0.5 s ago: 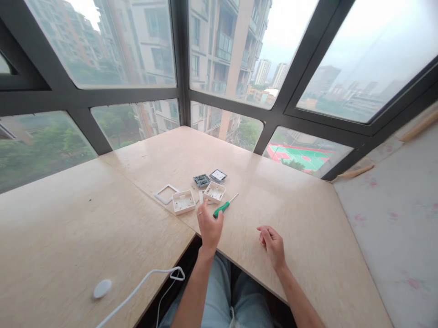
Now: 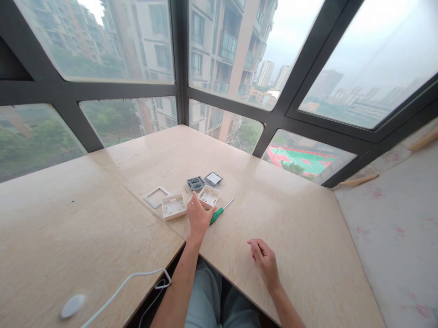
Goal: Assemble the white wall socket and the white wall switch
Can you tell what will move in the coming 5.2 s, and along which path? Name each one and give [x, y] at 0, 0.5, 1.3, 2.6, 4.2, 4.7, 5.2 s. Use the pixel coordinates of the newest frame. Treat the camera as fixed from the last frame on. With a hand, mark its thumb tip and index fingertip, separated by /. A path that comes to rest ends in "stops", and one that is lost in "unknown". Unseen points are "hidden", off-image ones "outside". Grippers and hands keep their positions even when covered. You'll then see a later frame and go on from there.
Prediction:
white square mounting box: [209, 197] [221, 196] [294, 262] [271, 257] [270, 260] stops
white socket module with dark gray rim: [214, 179] [214, 179] [214, 179] [214, 179] [214, 179] [217, 178] [247, 193]
left hand: [214, 206]/[196, 190] [224, 210]/[209, 193] [290, 282]/[276, 238] [270, 276]/[267, 236] [256, 240]/[259, 246] [254, 242]/[257, 248] [256, 240]/[260, 241]
right hand: [252, 241]/[247, 246] [251, 241]/[247, 246] [314, 258]/[298, 250] [291, 253]/[284, 248] [210, 185]/[219, 173] [214, 187]/[221, 170] [247, 207]/[251, 180]

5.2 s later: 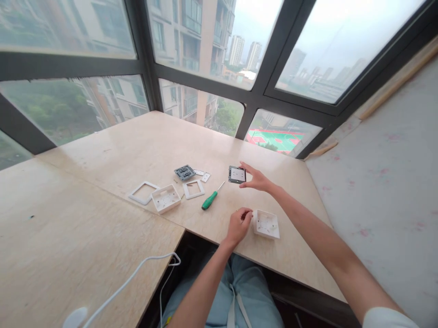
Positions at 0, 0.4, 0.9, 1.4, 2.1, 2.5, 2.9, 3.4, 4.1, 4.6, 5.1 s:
white socket module with dark gray rim: [237, 174] [264, 197] [270, 205] [266, 202] [275, 221] [271, 221] [269, 221] stops
left hand: [250, 213]/[254, 214] [251, 208]/[246, 202] [266, 197]/[261, 200] [262, 202]/[258, 207] [262, 218]/[256, 212] [269, 234]/[262, 207] [266, 232]/[262, 208] [268, 233]/[261, 206] [269, 236]/[261, 206] [215, 189]/[212, 186] [190, 185]/[191, 185]
right hand: [239, 187]/[239, 162] [269, 212]/[264, 182] [274, 215]/[269, 190] [268, 218]/[272, 193] [278, 235]/[281, 206] [274, 235]/[274, 206] [273, 234]/[274, 205] [274, 237]/[273, 208] [276, 235]/[273, 212] [278, 228]/[273, 214] [279, 225]/[273, 215]

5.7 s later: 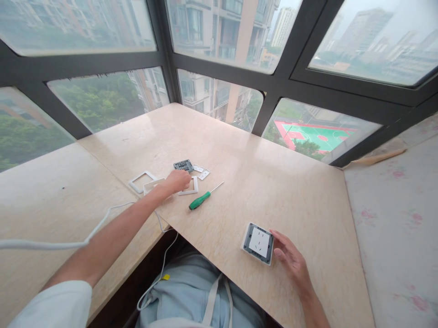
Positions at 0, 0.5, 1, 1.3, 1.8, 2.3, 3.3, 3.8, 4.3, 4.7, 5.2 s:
small metal screw: hidden [216, 189] [255, 229] [254, 233] [253, 234] [253, 236] hidden hidden hidden hidden hidden
small metal screw: [175, 190] [175, 190] [175, 190] [175, 190] [175, 190] [175, 190] [175, 190] [175, 190] [175, 190] [186, 187] [202, 183]
left hand: [187, 183]/[186, 187] [217, 191]/[217, 186] [253, 230]/[255, 230] [251, 233]/[256, 233] [250, 234]/[256, 237] [250, 239]/[254, 237] [254, 265]/[254, 217] [254, 261]/[257, 224] [253, 260]/[259, 233] [252, 257]/[259, 234] [253, 260]/[256, 222]
right hand: [275, 248]/[272, 233] [275, 248]/[272, 232] [263, 263]/[270, 231] [263, 261]/[267, 233] [264, 260]/[267, 234] [264, 260]/[267, 234] [263, 261]/[271, 231] [261, 215]/[260, 203] [178, 191]/[176, 191] [177, 190]/[178, 192] [203, 186]/[203, 186]

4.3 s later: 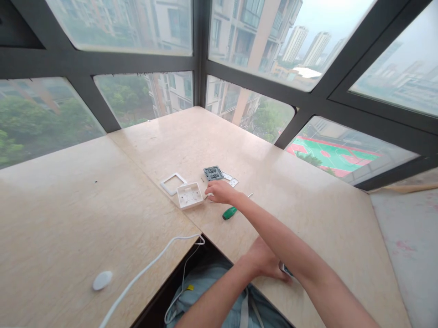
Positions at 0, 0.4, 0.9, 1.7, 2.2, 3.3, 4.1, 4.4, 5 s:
small metal screw: [206, 197] [220, 195] [240, 192] [325, 262] [319, 262] [317, 265] [316, 266] hidden hidden
left hand: [296, 282]/[300, 252] [291, 277]/[298, 253] [293, 280]/[294, 239] [299, 277]/[293, 231] [301, 281]/[306, 246] [301, 281]/[305, 247] [301, 282]/[305, 247] [302, 283]/[305, 245] [302, 260]/[294, 231]
right hand: [209, 197]/[208, 197] [209, 195]/[209, 198] [241, 196]/[241, 196] [330, 264]/[327, 263] [327, 270]/[319, 262] [324, 272]/[312, 262] [326, 276]/[315, 267] [334, 273]/[322, 279] [347, 278]/[328, 276]

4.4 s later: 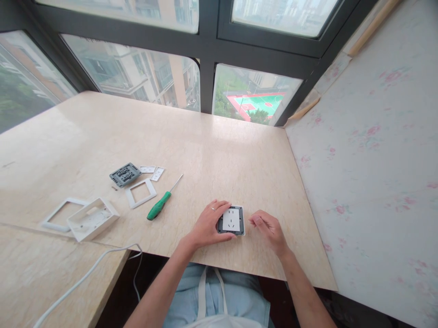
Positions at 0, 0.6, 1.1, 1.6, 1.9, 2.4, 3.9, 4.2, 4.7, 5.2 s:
green-handled screwdriver: [162, 203] [162, 203] [162, 203] [162, 203] [162, 208] [175, 196] [270, 211] [274, 213] [271, 213] [257, 213]
left hand: [235, 238]/[233, 204] [229, 221]/[222, 196] [220, 210]/[221, 201] [217, 213]/[222, 204] [218, 211]/[221, 201] [216, 209]/[221, 204] [238, 235]/[238, 206] stops
right hand: [255, 216]/[250, 224] [266, 213]/[256, 218] [269, 207]/[261, 205] [169, 208]/[154, 205] [158, 212]/[153, 216] [168, 205]/[167, 192] [278, 218]/[273, 203] [281, 220]/[278, 204] [278, 221]/[275, 204] [251, 222]/[261, 200]

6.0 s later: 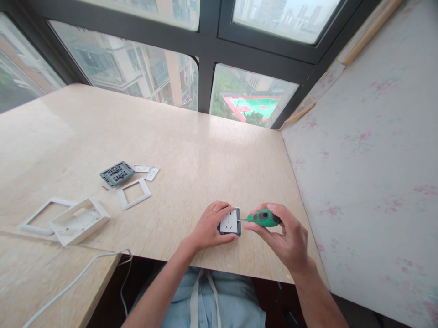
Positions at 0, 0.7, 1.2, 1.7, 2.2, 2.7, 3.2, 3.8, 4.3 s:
green-handled screwdriver: [261, 219] [261, 217] [264, 217] [268, 222] [261, 220] [264, 219] [265, 221] [264, 224] [264, 228]
left hand: [236, 237]/[236, 210] [236, 238]/[236, 210] [236, 238]/[236, 209] [236, 238]/[236, 209] [237, 239]/[236, 209] [236, 239]/[236, 209] [237, 239]/[235, 209] [237, 239]/[234, 201] [237, 243]/[229, 198]
right hand: [250, 224]/[268, 208] [268, 224]/[269, 211] [264, 219]/[261, 207] [260, 223]/[264, 215] [274, 225]/[261, 210] [271, 227]/[260, 201] [269, 227]/[260, 203] [270, 230]/[264, 210] [273, 232]/[266, 208]

